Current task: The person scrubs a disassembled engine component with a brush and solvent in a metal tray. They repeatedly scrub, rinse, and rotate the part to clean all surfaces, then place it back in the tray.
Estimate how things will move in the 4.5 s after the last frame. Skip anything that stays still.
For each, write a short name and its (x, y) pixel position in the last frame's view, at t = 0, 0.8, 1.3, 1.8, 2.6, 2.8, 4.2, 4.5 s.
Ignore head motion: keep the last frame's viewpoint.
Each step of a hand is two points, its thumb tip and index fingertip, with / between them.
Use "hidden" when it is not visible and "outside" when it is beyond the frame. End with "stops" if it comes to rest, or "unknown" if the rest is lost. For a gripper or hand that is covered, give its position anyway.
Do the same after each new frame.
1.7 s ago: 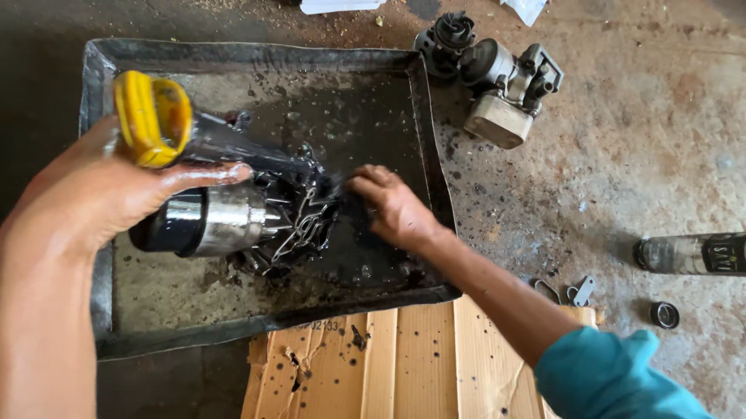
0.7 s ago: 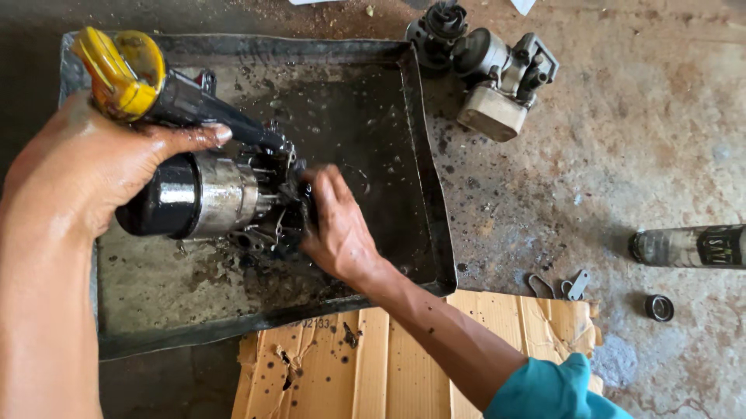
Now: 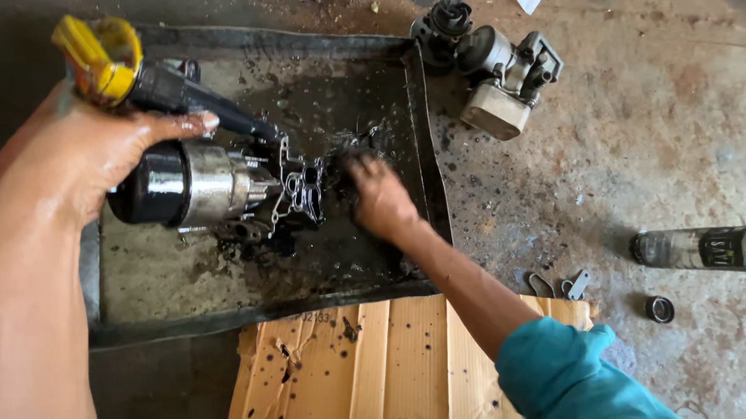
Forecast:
oil filter housing with yellow cap: (219, 163) (223, 161) (228, 162) (247, 175) (232, 173) (235, 174) (237, 177) (238, 180)
dark scrubbing pad: (347, 169) (320, 210) (330, 194) (339, 181) (345, 176) (341, 188) (349, 209) (360, 206)
left hand: (203, 135)/(145, 101) (214, 129)/(170, 93) (222, 139)/(179, 112) (240, 150)/(184, 130) (202, 154)/(174, 139) (210, 155)/(153, 96) (216, 151)/(193, 119) (205, 162)/(205, 160)
right hand: (364, 200)/(349, 160) (337, 214)/(299, 183) (339, 219)/(317, 183) (343, 198)/(332, 179) (356, 205)/(335, 182) (340, 207)/(325, 198) (345, 219)/(329, 203) (356, 221)/(344, 194)

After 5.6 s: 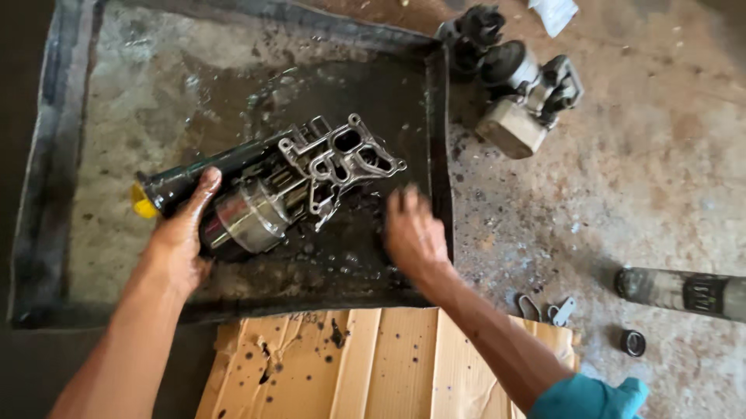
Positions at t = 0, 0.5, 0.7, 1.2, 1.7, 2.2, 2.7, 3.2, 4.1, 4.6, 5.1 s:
oil filter housing with yellow cap: (277, 184) (284, 168) (278, 170) (286, 168) (286, 168) (290, 167) (282, 168) (287, 164) (298, 155) (293, 147) (291, 158)
dark scrubbing pad: (388, 215) (356, 189) (359, 186) (360, 188) (379, 170) (353, 185) (345, 195) (371, 190) (339, 188) (385, 149) (389, 183)
left hand: (215, 179)/(220, 183) (302, 200)/(220, 177) (341, 200)/(284, 139) (319, 216)/(279, 132) (323, 219)/(276, 131) (311, 229)/(284, 140) (322, 221)/(279, 134) (324, 213)/(256, 119) (308, 173)/(263, 111) (303, 151)/(249, 114) (310, 178)/(261, 116)
right hand: (396, 224)/(400, 190) (353, 189)/(364, 169) (355, 185)/(354, 170) (377, 226)/(362, 184) (375, 186)/(389, 166) (351, 194)/(355, 170) (352, 217)/(352, 184) (342, 232)/(364, 195) (336, 193)/(362, 165) (373, 146)/(377, 136) (380, 187)/(387, 169)

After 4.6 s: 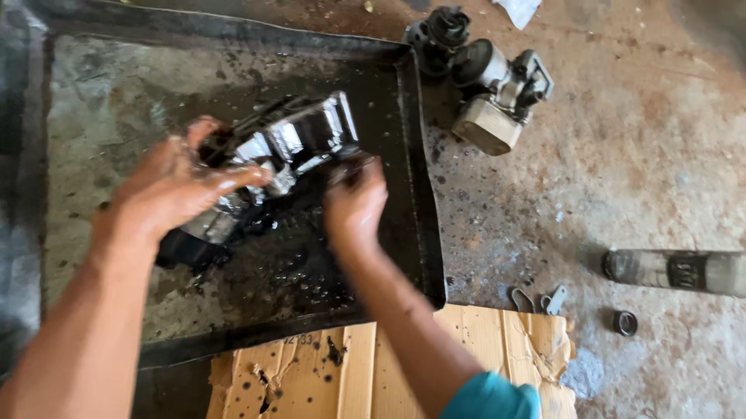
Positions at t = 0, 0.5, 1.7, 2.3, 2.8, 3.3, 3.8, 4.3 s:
oil filter housing with yellow cap: (251, 175) (248, 187) (258, 217) (266, 239) (267, 235) (231, 208) (222, 201) (235, 223)
dark scrubbing pad: (347, 166) (357, 198) (295, 195) (337, 129) (345, 150) (345, 202) (305, 211) (382, 184)
left hand: (259, 180)/(200, 144) (270, 208)/(212, 147) (307, 268)/(259, 195) (327, 277)/(305, 231) (322, 270)/(246, 197) (274, 239)/(241, 170) (270, 227)/(242, 162) (246, 239)/(245, 183)
right hand: (334, 165)/(337, 154) (348, 203)/(353, 183) (320, 197)/(284, 175) (358, 172)/(334, 127) (377, 178)/(329, 158) (341, 217)/(343, 187) (316, 236)/(294, 203) (385, 191)/(379, 164)

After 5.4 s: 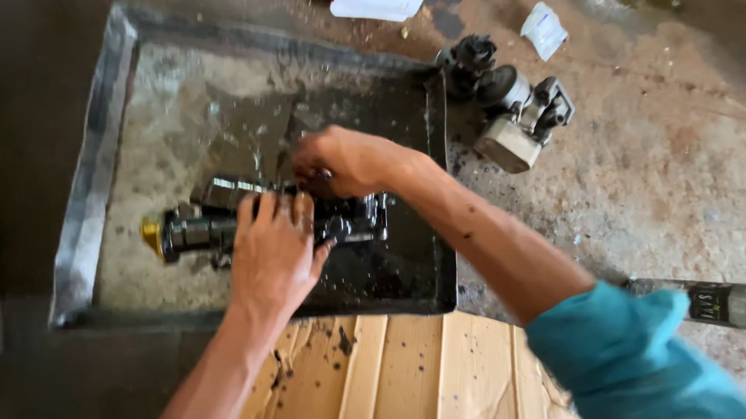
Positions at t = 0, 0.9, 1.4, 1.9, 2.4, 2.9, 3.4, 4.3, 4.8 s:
oil filter housing with yellow cap: (283, 219) (292, 232) (286, 225) (295, 229) (293, 227) (291, 228) (308, 221) (304, 213) (298, 210)
dark scrubbing pad: (312, 175) (405, 165) (392, 171) (317, 214) (352, 199) (377, 202) (414, 234) (394, 200) (396, 181)
left hand: (329, 241)/(300, 192) (329, 278)/(297, 235) (288, 253)/(289, 227) (321, 243)/(294, 186) (320, 243)/(295, 195) (318, 244)/(291, 184) (370, 236)/(347, 176) (363, 235)/(342, 169) (366, 231)/(338, 170)
right hand: (316, 186)/(294, 173) (398, 168)/(390, 156) (401, 189)/(385, 160) (342, 213)/(313, 188) (360, 210)/(336, 186) (382, 214)/(367, 192) (423, 247)/(410, 215) (391, 200)/(390, 182) (386, 185)/(390, 183)

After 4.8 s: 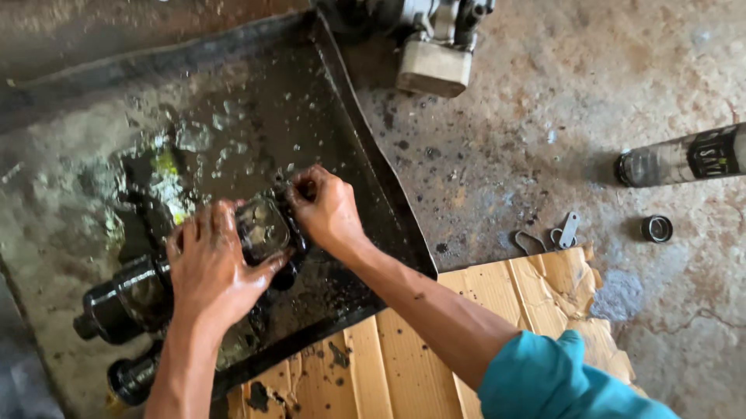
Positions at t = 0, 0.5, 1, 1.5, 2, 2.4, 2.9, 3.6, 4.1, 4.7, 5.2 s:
oil filter housing with yellow cap: (198, 277) (198, 279) (191, 280) (182, 283) (175, 282) (173, 275) (180, 281) (182, 280) (179, 280) (188, 281) (175, 277)
dark scrubbing pad: (305, 190) (308, 209) (294, 198) (304, 209) (296, 222) (307, 214) (336, 223) (254, 177) (260, 171) (249, 164) (302, 203)
left hand: (289, 262)/(232, 208) (290, 256)/(226, 205) (279, 259)/(227, 202) (284, 265)/(213, 189) (263, 269)/(208, 205) (264, 238)/(215, 184) (285, 261)/(243, 202) (283, 263)/(195, 205) (283, 261)/(198, 205) (285, 259)/(218, 215) (259, 238)/(195, 202)
right hand: (295, 200)/(301, 193) (303, 213)/(302, 188) (293, 216)/(287, 202) (324, 229)/(301, 205) (310, 232)/(289, 209) (321, 238)/(303, 207) (336, 217)/(321, 197) (283, 171)/(243, 181) (276, 174)/(262, 172) (261, 169)/(254, 155) (305, 212)/(289, 179)

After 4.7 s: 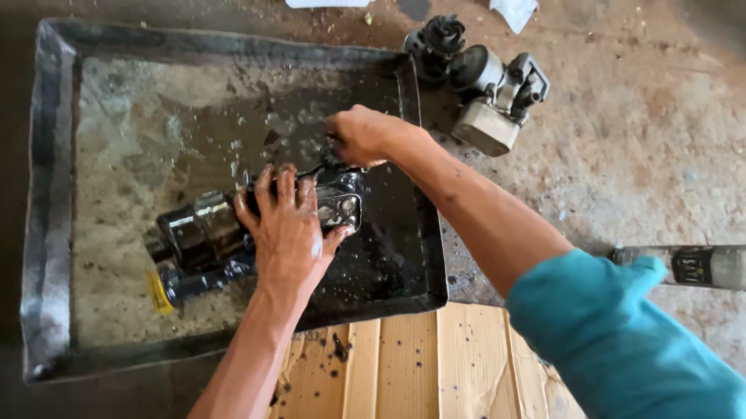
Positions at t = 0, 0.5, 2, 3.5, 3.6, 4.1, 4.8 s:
oil filter housing with yellow cap: (266, 227) (247, 223) (295, 174) (281, 177) (283, 176) (280, 183) (279, 175)
dark scrubbing pad: (335, 145) (367, 192) (375, 210) hidden hidden hidden hidden
left hand: (352, 232)/(306, 178) (330, 210)/(279, 164) (279, 233)/(210, 232) (289, 237)/(221, 219) (289, 241)/(212, 217) (258, 234)/(241, 215) (255, 237)/(213, 216)
right hand: (345, 152)/(340, 139) (368, 200)/(362, 168) (379, 231)/(362, 203) (264, 209)/(232, 179) (258, 227)/(230, 186) (213, 246)/(206, 212) (248, 254)/(238, 210)

